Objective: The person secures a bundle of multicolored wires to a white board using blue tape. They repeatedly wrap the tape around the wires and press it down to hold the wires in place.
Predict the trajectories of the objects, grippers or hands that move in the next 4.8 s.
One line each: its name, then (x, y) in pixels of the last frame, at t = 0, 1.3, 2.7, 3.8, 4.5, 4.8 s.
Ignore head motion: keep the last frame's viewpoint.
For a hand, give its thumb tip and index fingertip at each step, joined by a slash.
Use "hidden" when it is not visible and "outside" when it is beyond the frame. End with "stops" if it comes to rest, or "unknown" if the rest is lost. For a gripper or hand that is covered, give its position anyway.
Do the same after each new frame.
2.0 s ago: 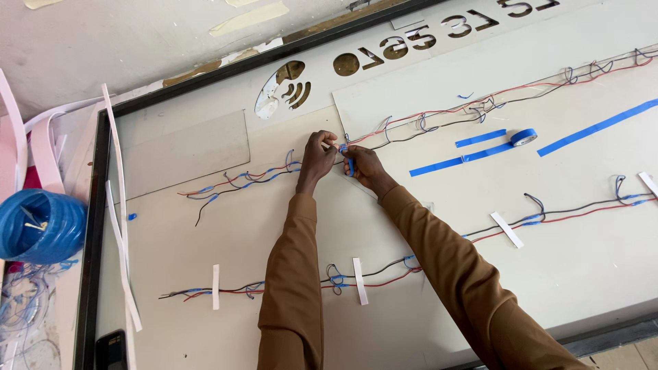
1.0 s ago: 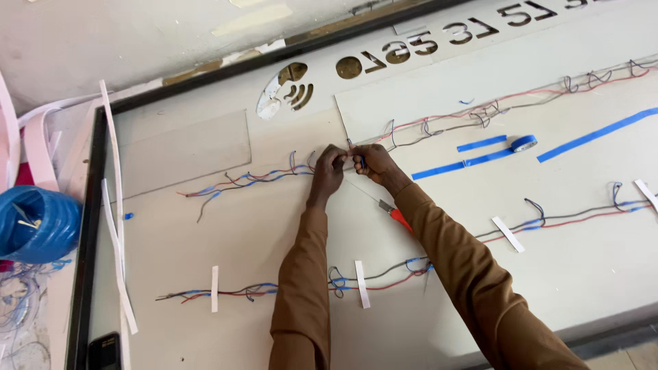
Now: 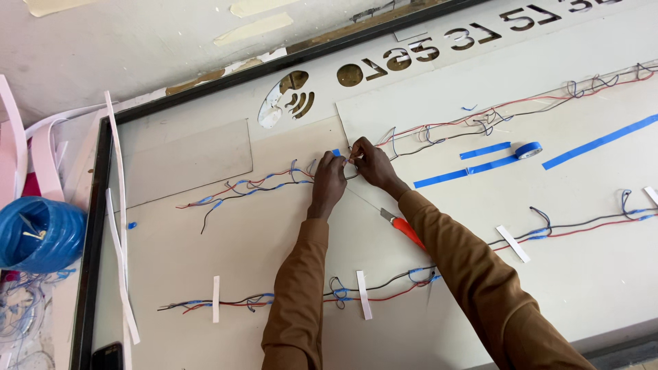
short blue tape strip: (337, 153) (344, 157) (351, 159) (351, 164) (344, 149) (345, 155)
left hand: (349, 157)/(351, 158) (351, 166)/(348, 166) (354, 156)/(357, 165) (350, 164)/(356, 170) (343, 148)/(351, 151) (343, 160)/(351, 162)
right hand: (344, 161)/(346, 151) (342, 160)/(339, 159) (351, 160)/(348, 154) (358, 165)/(343, 150) (345, 150)/(339, 148) (343, 154)/(340, 151)

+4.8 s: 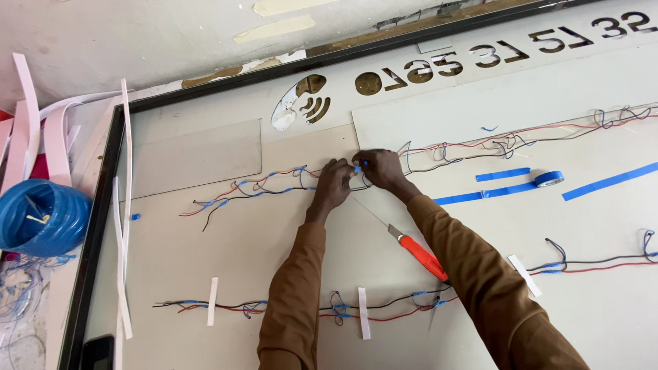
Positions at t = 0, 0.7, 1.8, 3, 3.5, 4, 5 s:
left hand: (355, 173)/(363, 176) (362, 179)/(363, 177) (361, 175)/(367, 174) (357, 166)/(369, 153) (359, 171)/(359, 182) (347, 179)/(356, 156) (359, 158)/(348, 146)
right hand: (356, 167)/(353, 163) (360, 181)/(353, 160) (357, 176)/(353, 172) (354, 167)/(347, 163) (349, 176)/(345, 171) stops

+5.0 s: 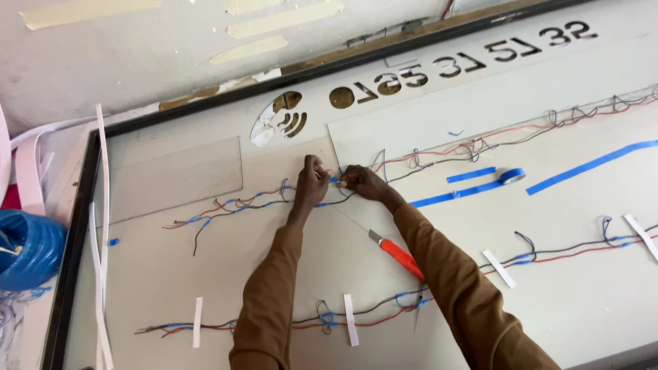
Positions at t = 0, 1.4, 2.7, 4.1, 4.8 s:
red and black wire bundle: (383, 170) (395, 169) (392, 169) (384, 191) (381, 188)
left hand: (337, 166)/(326, 156) (339, 171)/(338, 167) (345, 183)/(344, 175) (345, 182)/(342, 181) (344, 181)/(342, 182)
right hand: (328, 188)/(325, 185) (335, 181)/(330, 178) (333, 184)/(332, 180) (406, 210)/(394, 210) (401, 206)/(393, 206)

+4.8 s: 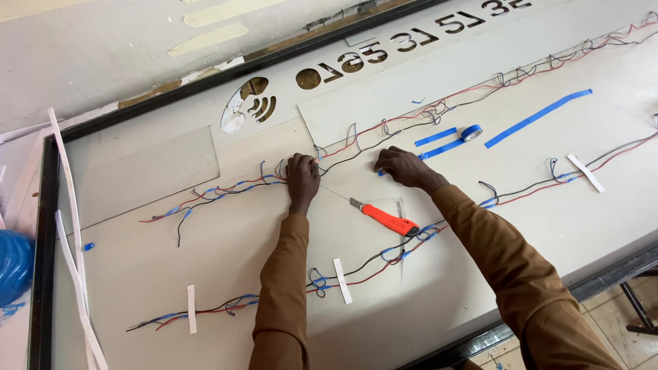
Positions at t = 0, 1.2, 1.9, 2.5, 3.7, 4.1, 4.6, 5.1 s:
red and black wire bundle: (356, 142) (384, 133) (384, 133) (363, 140) (346, 131) stops
blue tape strip: (398, 166) (352, 162) (335, 158) (349, 178) (332, 175) (336, 171) (320, 158) (320, 153)
left hand: (320, 157)/(318, 158) (354, 148)/(350, 135) (336, 151)/(333, 137) (327, 168)/(327, 168) (323, 161)/(333, 153) (331, 168)/(333, 162) (331, 164)/(329, 168) (328, 166)/(331, 161)
right hand: (376, 174)/(368, 175) (346, 149)/(344, 144) (328, 158)/(326, 158) (339, 170)/(338, 169) (318, 163)/(317, 167) (320, 158)/(319, 162) (319, 159)/(319, 163) (321, 163)/(321, 159)

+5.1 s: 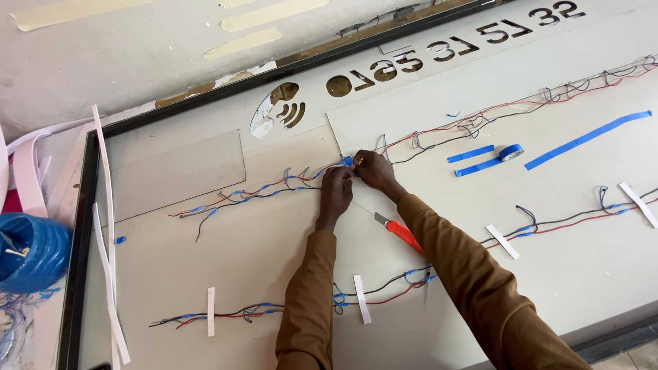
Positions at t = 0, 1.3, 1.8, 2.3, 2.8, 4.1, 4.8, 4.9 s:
red and black wire bundle: (386, 153) (404, 157) (399, 158) (393, 154) stops
blue tape strip: (349, 161) (348, 163) (352, 167) (352, 180) (353, 169) (353, 177) (355, 167) (353, 164)
right hand: (348, 171)/(349, 167) (359, 183)/(344, 153) (346, 184)/(336, 158) (352, 178)/(343, 165) (353, 159)/(349, 161) (361, 176)/(346, 160) (357, 161)/(350, 160) (353, 161)/(348, 163)

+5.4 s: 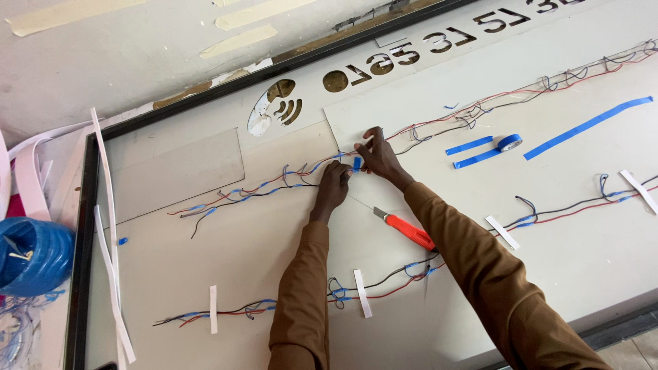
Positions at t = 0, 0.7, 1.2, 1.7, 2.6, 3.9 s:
left hand: (356, 166)/(360, 168) (355, 170)/(362, 173) (356, 169)/(360, 165) (349, 168)/(361, 170) (356, 170)/(359, 168) (351, 159)/(353, 150)
right hand: (351, 142)/(361, 135) (350, 165)/(345, 165) (351, 156)/(354, 149) (351, 174)/(343, 169) (349, 163)/(349, 154) (350, 173)/(345, 172)

